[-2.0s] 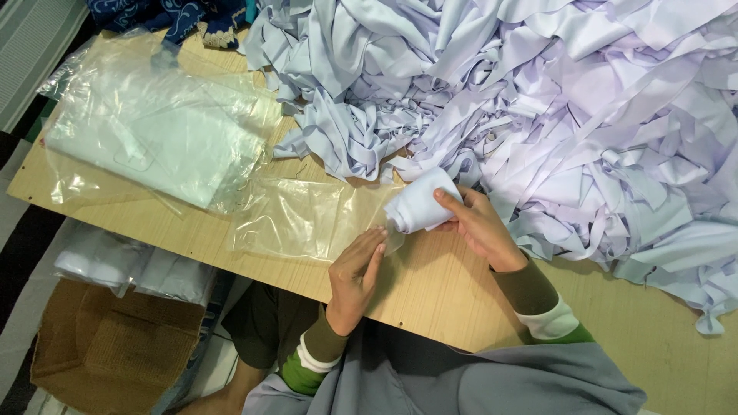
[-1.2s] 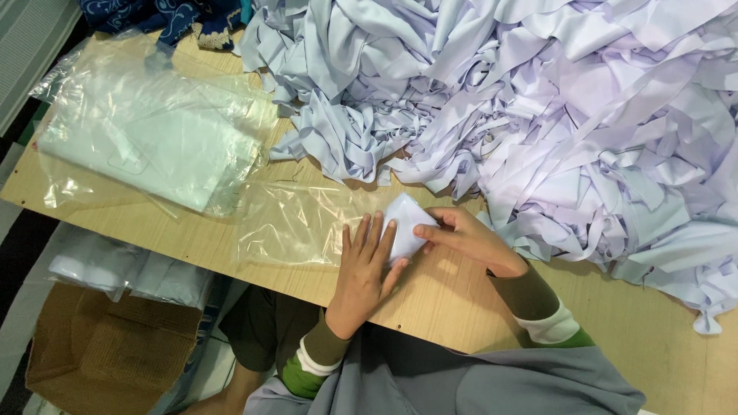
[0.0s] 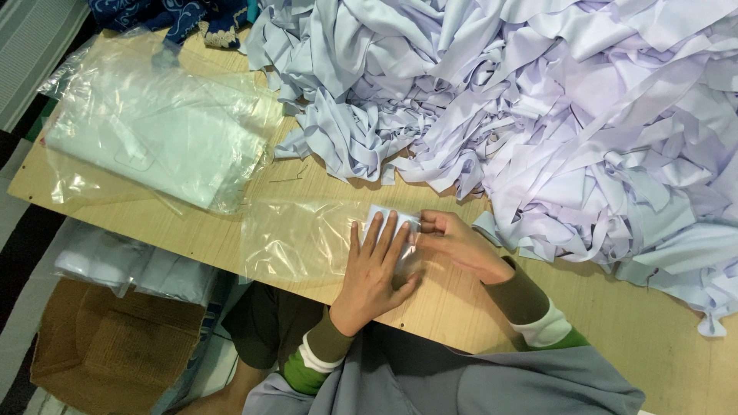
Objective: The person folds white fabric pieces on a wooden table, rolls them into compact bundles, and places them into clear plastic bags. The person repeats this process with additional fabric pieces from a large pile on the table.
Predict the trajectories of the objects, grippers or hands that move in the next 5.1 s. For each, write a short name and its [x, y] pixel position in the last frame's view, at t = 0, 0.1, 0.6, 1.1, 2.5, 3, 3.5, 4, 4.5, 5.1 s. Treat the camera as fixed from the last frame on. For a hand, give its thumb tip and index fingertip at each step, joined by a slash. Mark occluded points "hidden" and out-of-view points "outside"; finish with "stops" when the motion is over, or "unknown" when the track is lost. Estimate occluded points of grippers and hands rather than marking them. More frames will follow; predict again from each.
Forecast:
rolled white fabric bundle: [390, 236] [386, 239] [373, 240] [370, 237] [369, 213] [356, 208] [365, 211] [356, 254] [363, 276] [293, 207]
clear plastic bag: [323, 241] [325, 240] [337, 235] [366, 239] [406, 235] [404, 237] [406, 225] [404, 227] [402, 234] [283, 174]
left hand: [418, 276]/[410, 224] [417, 275]/[414, 227] [426, 280]/[436, 238] [450, 306]/[458, 260] [402, 266]/[401, 231] [400, 270]/[400, 237] [375, 241]/[373, 221] [362, 252]/[330, 214] [369, 260]/[358, 237] [297, 192]/[252, 179]
right hand: [405, 237]/[399, 227] [401, 240]/[395, 234] [404, 247]/[391, 226] [406, 255]/[409, 226] [388, 254]/[390, 222] [397, 270]/[393, 235] [415, 247]/[400, 234] [527, 157]/[468, 180] [515, 171]/[489, 151] [386, 247]/[384, 222]

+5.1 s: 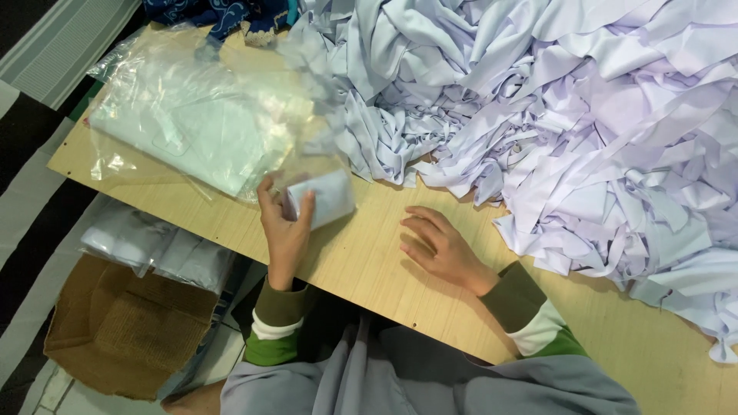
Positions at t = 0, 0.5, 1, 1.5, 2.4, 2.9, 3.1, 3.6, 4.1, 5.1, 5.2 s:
rolled white fabric bundle: [319, 199] [313, 184] stops
clear plastic bag: [312, 167] [311, 181] stops
white fabric strip: hidden hidden [425, 204] [531, 217] [476, 210] [481, 183] [444, 135] [430, 121] stops
narrow tangled white fabric scrap: hidden hidden hidden [443, 217] [453, 227] [453, 227] [453, 227] [451, 231] hidden hidden hidden
left hand: [323, 185]/[281, 171] [342, 203]/[333, 189] [383, 223]/[380, 197] [381, 147]/[386, 139] [442, 196]/[434, 179] [426, 155]/[415, 160] [375, 109]/[378, 119] [447, 251]/[451, 217] [389, 131]/[382, 108] [443, 218]/[452, 200] [437, 215]/[449, 200]
right hand: [402, 247]/[402, 222] [379, 177]/[382, 156] [469, 199]/[455, 204] [559, 195]/[558, 201] [496, 223]/[491, 200] [535, 210]/[541, 187] [560, 200]/[574, 176] [452, 230]/[460, 217] [534, 195]/[573, 175] [454, 241]/[449, 218] [468, 233]/[467, 209]

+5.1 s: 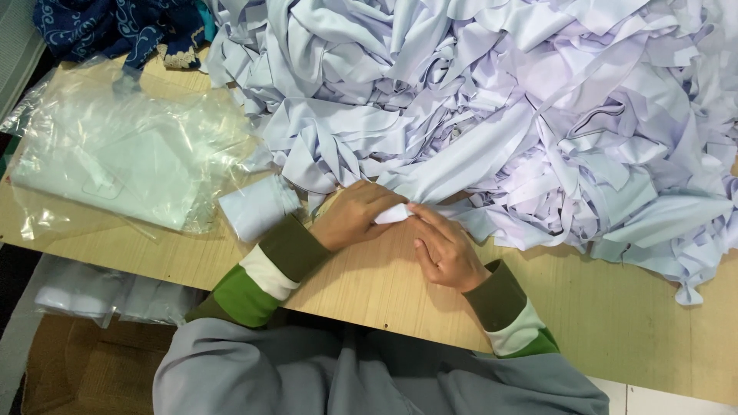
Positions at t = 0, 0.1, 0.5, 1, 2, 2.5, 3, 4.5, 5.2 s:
wide tapered white fabric piece: [455, 167] [452, 168] [397, 140] [387, 166] [372, 164] [378, 204] [378, 220] [421, 266] [427, 263]
left hand: [398, 218]/[404, 199] [391, 217]/[400, 199] [290, 137]/[282, 135] [312, 133]/[299, 133] [294, 145]/[287, 141] [356, 216]/[365, 211] [296, 222]/[296, 208] [313, 239]/[313, 224] [323, 253]/[304, 214]
right hand: [414, 239]/[405, 217] [426, 228]/[420, 205] [458, 191]/[482, 170] [505, 189]/[507, 186] [459, 197]/[460, 192] [409, 231]/[400, 211] [487, 213]/[488, 211] [534, 283]/[530, 255] [536, 274]/[538, 266]

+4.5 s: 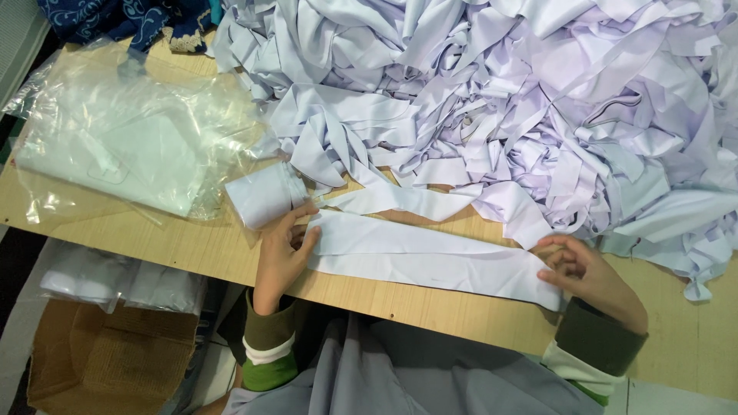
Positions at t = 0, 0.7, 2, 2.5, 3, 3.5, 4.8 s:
wide tapered white fabric piece: [427, 257] [432, 254] [411, 249] [412, 251] [419, 253] [422, 255] [397, 251]
left hand: [318, 228]/[318, 212] [328, 242]/[310, 202] [334, 259]/[332, 236] [321, 260]/[318, 236] [320, 261]/[316, 237] [320, 260]/[314, 236] [315, 252]/[309, 239]
right hand: [540, 276]/[536, 249] [542, 267]/[544, 259] [497, 239]/[502, 232] [508, 251]/[523, 229] [530, 280]/[556, 276] [564, 272]/[567, 285] [489, 252]/[494, 239]

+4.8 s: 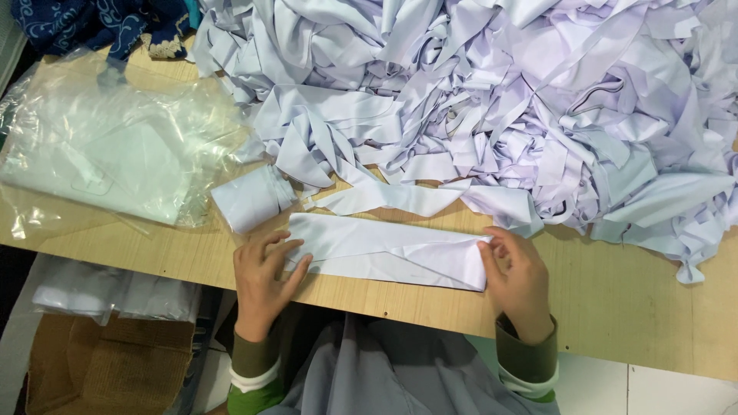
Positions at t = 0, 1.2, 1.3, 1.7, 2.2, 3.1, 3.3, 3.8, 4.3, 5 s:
wide tapered white fabric piece: [389, 250] [392, 250] [391, 250] [391, 249] [393, 252] [388, 253] [386, 253] [378, 265] stops
left hand: [307, 255]/[300, 242] [413, 286]/[414, 271] [416, 294]/[417, 281] [433, 320]/[434, 308] [394, 272]/[396, 263] [378, 262]/[379, 255] [380, 262]/[379, 255] [379, 263]/[374, 250] [341, 210]/[344, 195] [281, 173]/[280, 174]
right hand: [482, 246]/[486, 233] [490, 254]/[475, 232] [489, 254]/[479, 231] [478, 262]/[465, 241] [470, 260]/[466, 238] [470, 288]/[480, 278] [472, 277]/[476, 284] [482, 265]/[494, 250] [460, 205]/[456, 188] [538, 217]/[545, 207]

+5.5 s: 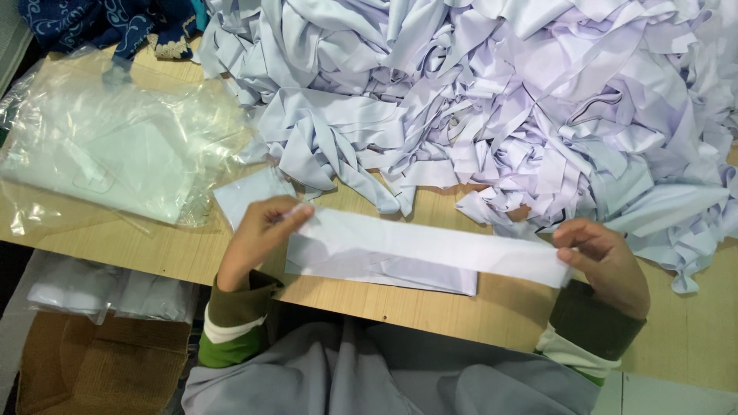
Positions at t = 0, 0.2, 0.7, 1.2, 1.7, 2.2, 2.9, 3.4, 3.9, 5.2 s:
long white fabric strip: [432, 244] [425, 248] [433, 253] [432, 253] [431, 251] [433, 244] [414, 246] [409, 244] stops
small white fabric piece: [487, 212] [487, 212] [487, 212] [487, 212] [487, 212] [487, 212] [487, 212] [487, 212] [492, 215] [386, 251]
left hand: [307, 210]/[314, 224] [307, 230]/[300, 246] [317, 231]/[302, 235] [292, 239]/[287, 224] [286, 244]/[283, 234] [290, 243]/[283, 231] [296, 240]/[293, 237] [294, 237]/[289, 234] [316, 241]/[311, 230] [304, 247]/[324, 228]
right hand: [556, 253]/[554, 241] [543, 262]/[539, 249] [541, 253]/[536, 250] [539, 248]/[534, 247] [538, 237]/[534, 229] [562, 229]/[558, 218] [500, 249]/[493, 227] [523, 217]/[527, 211] [517, 228]/[524, 225] [453, 259]/[449, 237]

